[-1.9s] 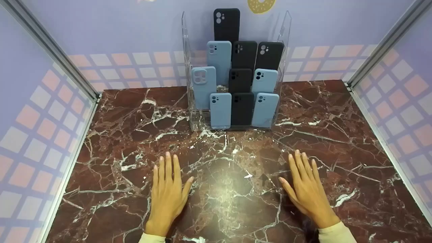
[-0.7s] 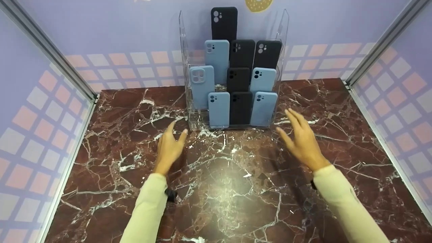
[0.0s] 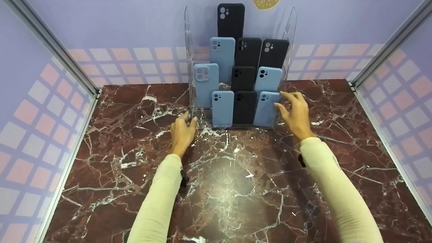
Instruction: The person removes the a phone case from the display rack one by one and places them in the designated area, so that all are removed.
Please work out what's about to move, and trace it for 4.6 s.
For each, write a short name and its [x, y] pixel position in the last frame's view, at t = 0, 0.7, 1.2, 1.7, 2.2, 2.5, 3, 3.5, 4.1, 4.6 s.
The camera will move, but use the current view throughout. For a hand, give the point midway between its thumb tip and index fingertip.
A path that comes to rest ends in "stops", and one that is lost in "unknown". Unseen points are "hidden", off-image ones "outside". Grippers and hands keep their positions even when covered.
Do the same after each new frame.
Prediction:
blue phone case: [267, 109] [267, 110] [270, 105] [260, 114] [228, 152] [216, 157] [209, 159] [206, 156] stops
right hand: [275, 95] [276, 95] [282, 92] [272, 100] [235, 130] [223, 135] [214, 136] [211, 134] [211, 133] [217, 129]

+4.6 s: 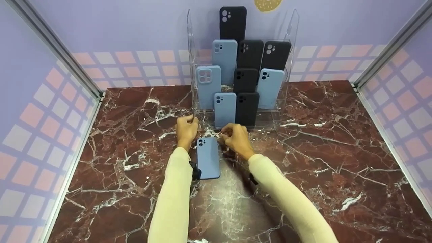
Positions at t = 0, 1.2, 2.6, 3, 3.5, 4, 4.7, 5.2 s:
black phone case: [247, 110] [247, 110] [255, 102] [245, 126] [237, 150] [234, 156] [230, 157] [227, 156]
right hand: [219, 131] [252, 92] [266, 87] [255, 107] [244, 127] [238, 131] [234, 133] [231, 132]

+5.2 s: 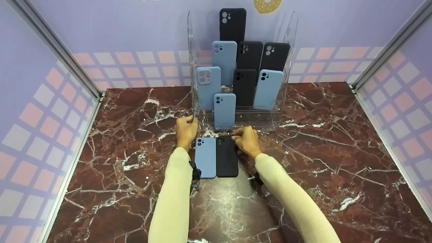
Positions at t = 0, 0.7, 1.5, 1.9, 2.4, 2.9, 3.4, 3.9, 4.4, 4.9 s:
blue phone case: [225, 111] [225, 111] [225, 111] [225, 111] [224, 113] [225, 112] [233, 103] [244, 113] [251, 132] [253, 147]
right hand: [231, 133] [230, 132] [234, 100] [232, 93] [230, 95] [232, 96] [244, 89] [254, 95] [259, 112] [259, 125]

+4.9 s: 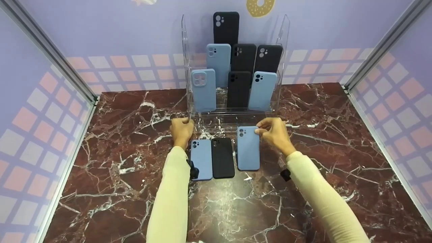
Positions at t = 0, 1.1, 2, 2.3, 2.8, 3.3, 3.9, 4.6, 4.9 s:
blue phone case: [248, 148] [245, 156] [236, 155] [232, 156] stops
right hand: [255, 126] [247, 134] [239, 133] [235, 134] [235, 134] [246, 110] [271, 75] stops

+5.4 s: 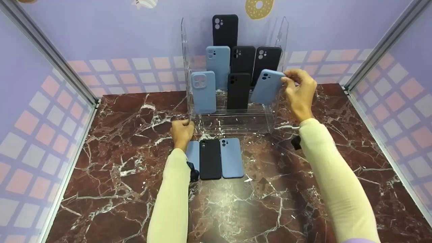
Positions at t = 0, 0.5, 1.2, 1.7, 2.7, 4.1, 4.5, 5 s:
light blue phone case: hidden [272, 90] [266, 129] [261, 146] [254, 155] [240, 156] stops

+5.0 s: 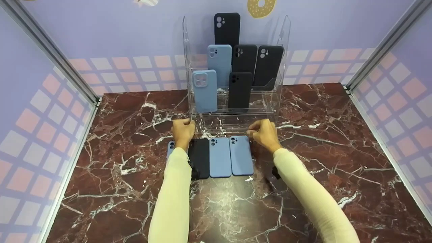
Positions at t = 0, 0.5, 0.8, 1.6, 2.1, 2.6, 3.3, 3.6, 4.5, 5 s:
black phone case: [240, 90] [240, 90] [240, 90] [239, 91] [240, 93] [243, 91] [253, 93] [262, 108] [267, 148] [266, 151]
right hand: [246, 127] [249, 99] [252, 82] [247, 74] [249, 77] [255, 75] [268, 75] [275, 89] [274, 126] [272, 128]

